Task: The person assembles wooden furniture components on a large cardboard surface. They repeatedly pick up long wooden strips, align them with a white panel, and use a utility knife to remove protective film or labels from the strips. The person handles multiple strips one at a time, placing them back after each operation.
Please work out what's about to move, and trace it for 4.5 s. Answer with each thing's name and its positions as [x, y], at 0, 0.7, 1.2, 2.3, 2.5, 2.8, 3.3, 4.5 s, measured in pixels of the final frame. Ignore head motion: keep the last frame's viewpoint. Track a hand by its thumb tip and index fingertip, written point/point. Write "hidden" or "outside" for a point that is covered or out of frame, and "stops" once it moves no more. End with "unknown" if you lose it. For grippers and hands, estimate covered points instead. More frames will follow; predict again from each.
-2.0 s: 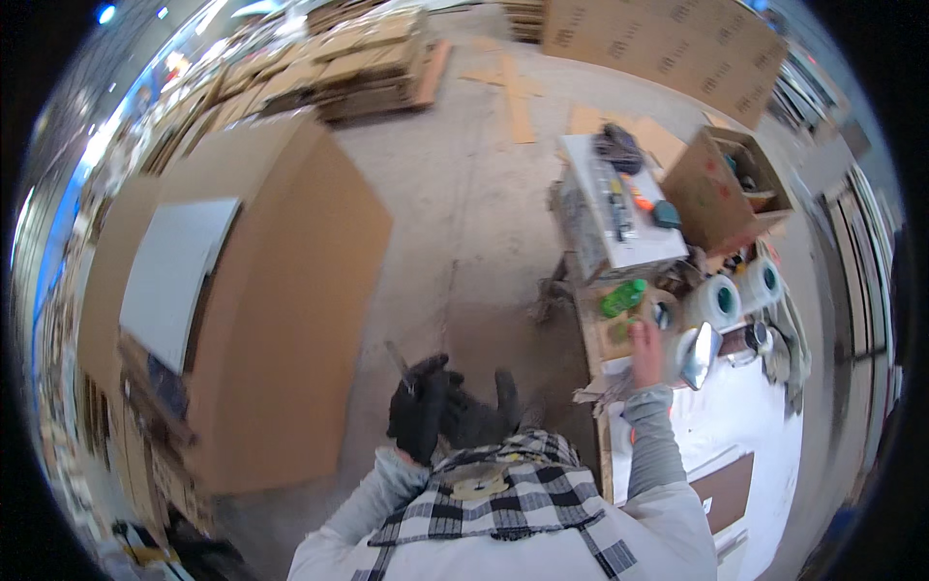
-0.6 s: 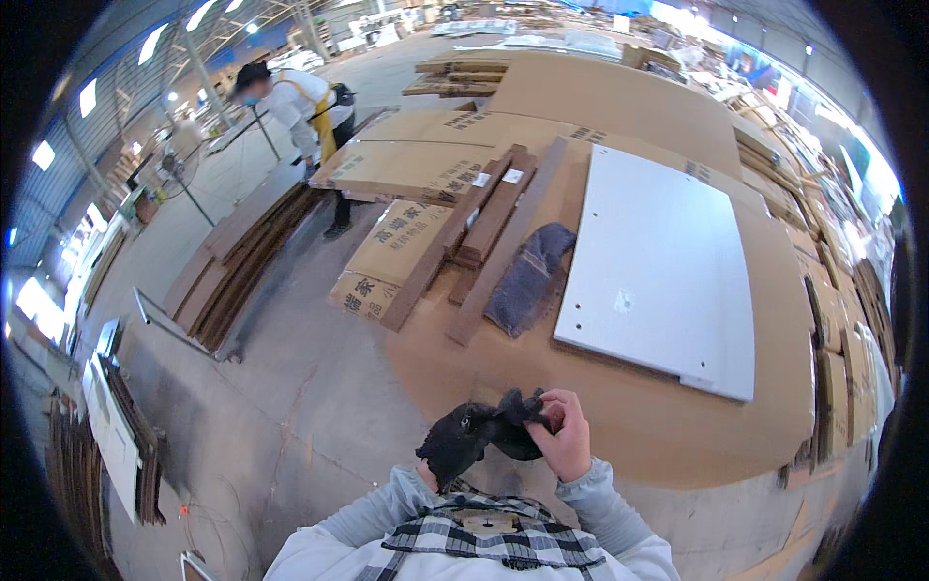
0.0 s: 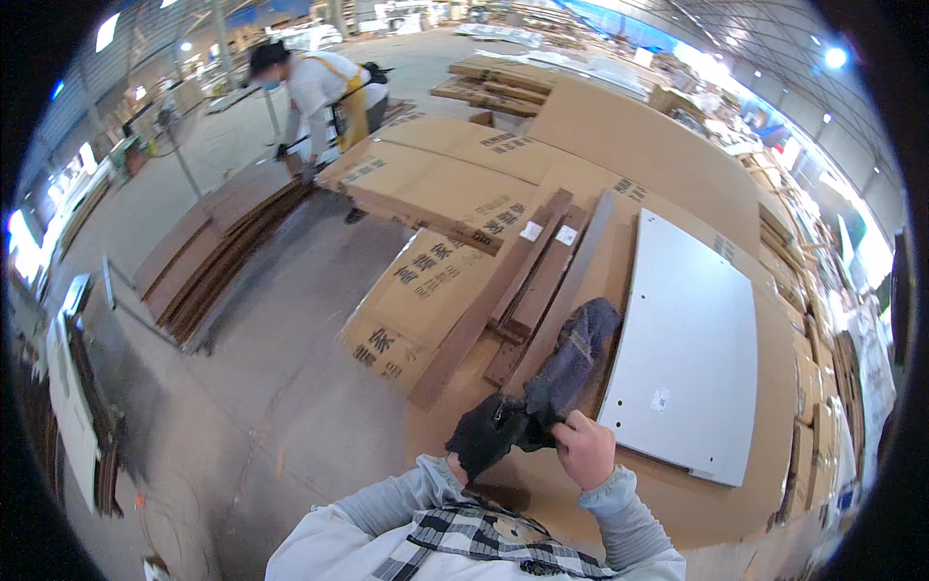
metal utility knife: [501, 413] [550, 413] [569, 411] [555, 392] [604, 398] [581, 335] [648, 454] [701, 428]
dark purple-gray cloth: [576, 356] [576, 356] [576, 356] [576, 356] [576, 356] [569, 357] [655, 397] [616, 387]
long brown wooden strip with middle label: [569, 290] [569, 290] [569, 290] [569, 290] [569, 290] [563, 297] [601, 305] [674, 419]
left hand: [525, 420]/[520, 408] [544, 419]/[555, 403] [569, 419]/[575, 405] [557, 411]/[546, 374] [504, 406]/[486, 375] [511, 428]/[498, 405] [503, 438]/[512, 397] [627, 416]/[640, 390]
right hand: [556, 439]/[549, 432] [575, 395]/[564, 388] [590, 405]/[583, 395] [538, 436]/[540, 415] [583, 405]/[578, 397] [569, 355]/[582, 349] [666, 415]/[662, 400] [691, 420]/[688, 413]

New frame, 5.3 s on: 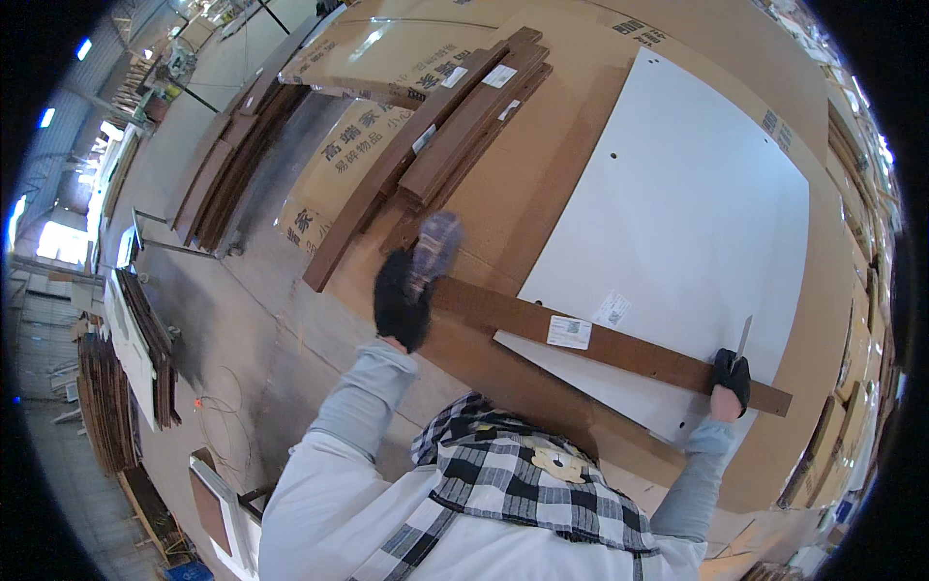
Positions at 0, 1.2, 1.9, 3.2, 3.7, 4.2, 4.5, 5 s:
metal utility knife: [740, 353] [763, 432] [731, 436] [476, 354] [440, 347] [452, 350] [506, 359] [525, 366]
dark purple-gray cloth: [433, 254] [699, 357] [760, 404] [628, 151] stops
long brown wooden strip with middle label: [610, 346] [594, 339] [603, 337] [548, 348] [537, 344] [543, 346] [541, 343] [558, 349]
left hand: [428, 281]/[414, 257] [693, 391]/[719, 374] [772, 416]/[773, 420] [429, 317]/[436, 304] [430, 338]/[447, 310] [433, 331]/[448, 312] [432, 329]/[445, 312] [427, 317]/[441, 310]
right hand: [721, 355]/[728, 357] [772, 415]/[774, 411] [765, 422]/[759, 406] [475, 388]/[478, 357] [439, 382]/[439, 347] [447, 388]/[452, 350] [486, 394]/[491, 363] [526, 404]/[536, 379]

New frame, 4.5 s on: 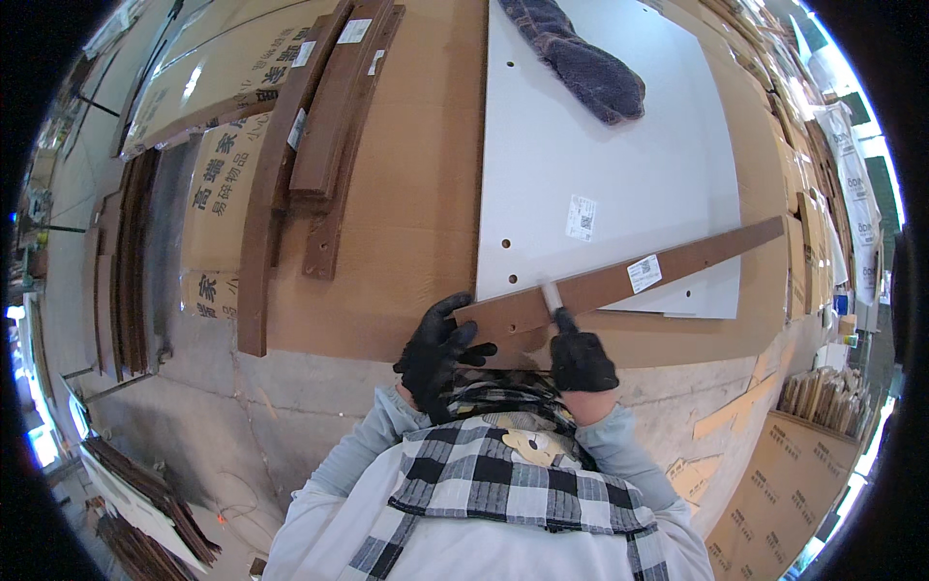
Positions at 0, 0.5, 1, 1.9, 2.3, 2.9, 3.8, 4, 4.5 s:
metal utility knife: [560, 314] [572, 310] [476, 366] [632, 292] [648, 282] [749, 251] [761, 257] [757, 267] [767, 245]
long brown wooden strip with middle label: [624, 279] [630, 279] [627, 280] [617, 271] [641, 265] [626, 262] [626, 263] [665, 260] [656, 240]
left hand: [473, 325]/[465, 300] [460, 316]/[459, 301] [447, 317]/[456, 297] [399, 303]/[402, 293] [472, 318]/[463, 277] [442, 324]/[434, 281] [437, 331]/[427, 285] [440, 326]/[434, 290] [450, 279]/[443, 252]
right hand: [557, 358]/[550, 326] [591, 345]/[590, 317] [500, 400]/[483, 360] [631, 324]/[639, 296] [657, 311]/[654, 305] [743, 262]/[747, 250] [754, 262]/[760, 255] [758, 244]/[756, 244] [767, 224]/[769, 222]

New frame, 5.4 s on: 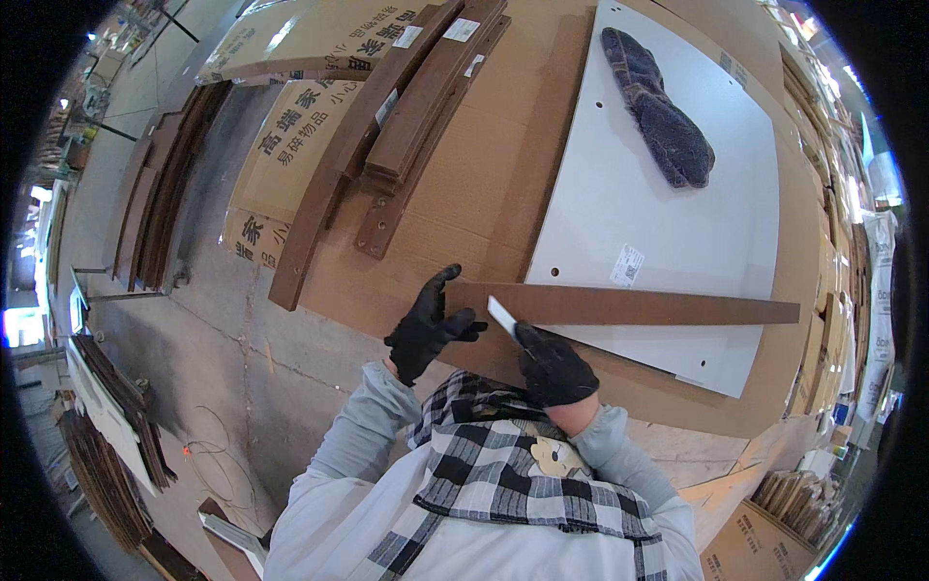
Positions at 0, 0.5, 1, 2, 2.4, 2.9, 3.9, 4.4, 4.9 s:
metal utility knife: [517, 330] [469, 318] [488, 320] [472, 324] [477, 320] [540, 319] [668, 321] [709, 316] [767, 307]
left hand: [466, 312]/[453, 271] [467, 316]/[467, 276] [479, 312]/[469, 285] [461, 317]/[466, 280] [466, 312]/[467, 284] [482, 308]/[469, 287] [459, 305]/[446, 290] [428, 292]/[424, 283] [405, 293]/[406, 283]
right hand: [531, 365]/[524, 329] [489, 363]/[477, 320] [499, 367]/[490, 322] [490, 369]/[478, 324] [489, 364]/[482, 324] [541, 362]/[536, 339] [662, 353]/[662, 336] [700, 340]/[706, 324] [762, 321]/[766, 309]

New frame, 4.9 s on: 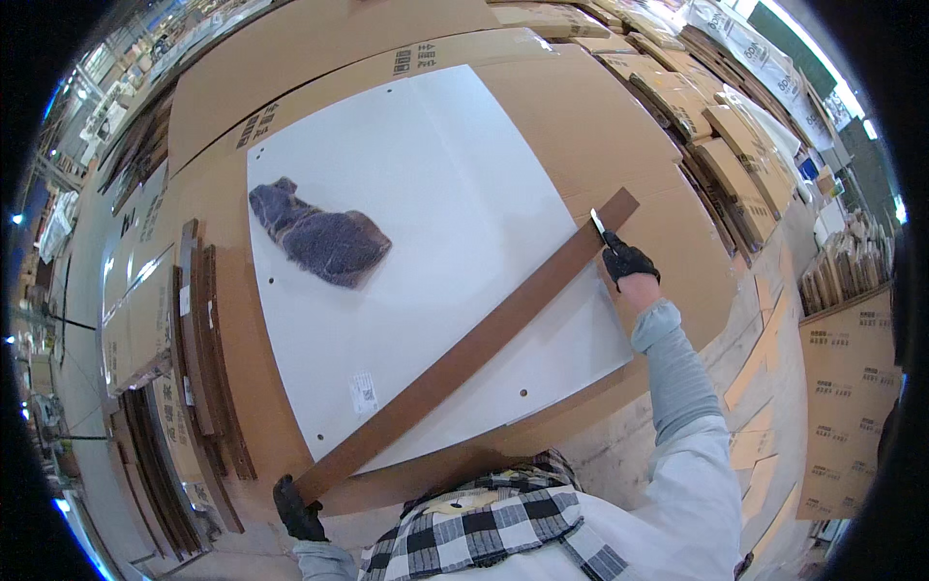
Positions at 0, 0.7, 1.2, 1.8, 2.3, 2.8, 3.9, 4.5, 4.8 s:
metal utility knife: [605, 234] [657, 257] [402, 470] [362, 508] [388, 488] [475, 385] [604, 226] [663, 321] [684, 385]
long brown wooden strip with middle label: [482, 341] [478, 334] [436, 381] [405, 413] [419, 406] [441, 384] [477, 335] [481, 334] [442, 330]
left hand: [284, 489]/[288, 478] [298, 492]/[303, 481] [322, 487]/[334, 469] [330, 491]/[340, 471] [347, 493]/[343, 472] [353, 495]/[344, 473] [282, 497]/[290, 487] [318, 497]/[304, 480] [319, 505]/[310, 490]
right hand: [609, 253]/[607, 236] [659, 234]/[652, 233] [429, 493]/[409, 473] [391, 530]/[359, 508] [414, 514]/[382, 491] [485, 427]/[480, 417] [608, 245]/[605, 225] [669, 302]/[672, 288] [680, 372]/[683, 375]

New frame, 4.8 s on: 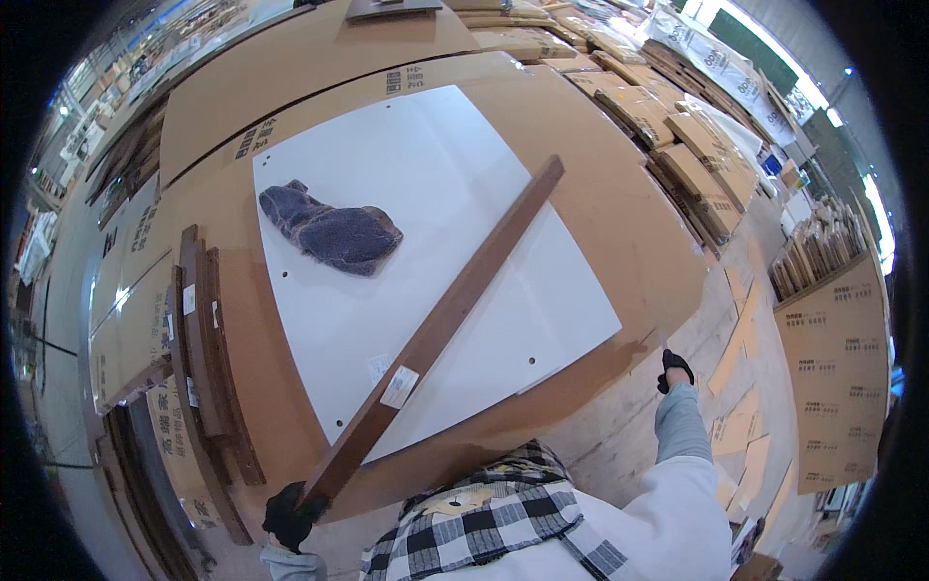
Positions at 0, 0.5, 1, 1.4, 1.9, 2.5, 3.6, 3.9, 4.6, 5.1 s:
metal utility knife: [668, 363] [647, 448] [599, 557] outside outside outside [589, 410] [549, 387] [525, 388] [378, 448]
long brown wooden strip with middle label: [443, 322] [464, 336] [703, 462] outside outside hidden hidden hidden hidden hidden
brown wooden strip with end label: [189, 414] [189, 414] [189, 414] [189, 414] [189, 414] [189, 414] [188, 355] [388, 355] [438, 383] [400, 401]
left hand: [333, 505]/[322, 492] [371, 522]/[373, 507] [518, 568]/[506, 553] outside outside [538, 575]/[546, 561] [238, 455]/[205, 437] [351, 459]/[322, 420] [455, 419]/[434, 377] [332, 459]/[324, 433]
right hand: [663, 351]/[666, 355] [562, 527]/[562, 527] [577, 564]/[594, 547] outside outside [558, 577]/[553, 576] [585, 404]/[587, 390] [532, 392]/[554, 349] [524, 387]/[521, 362] [407, 471]/[376, 446]

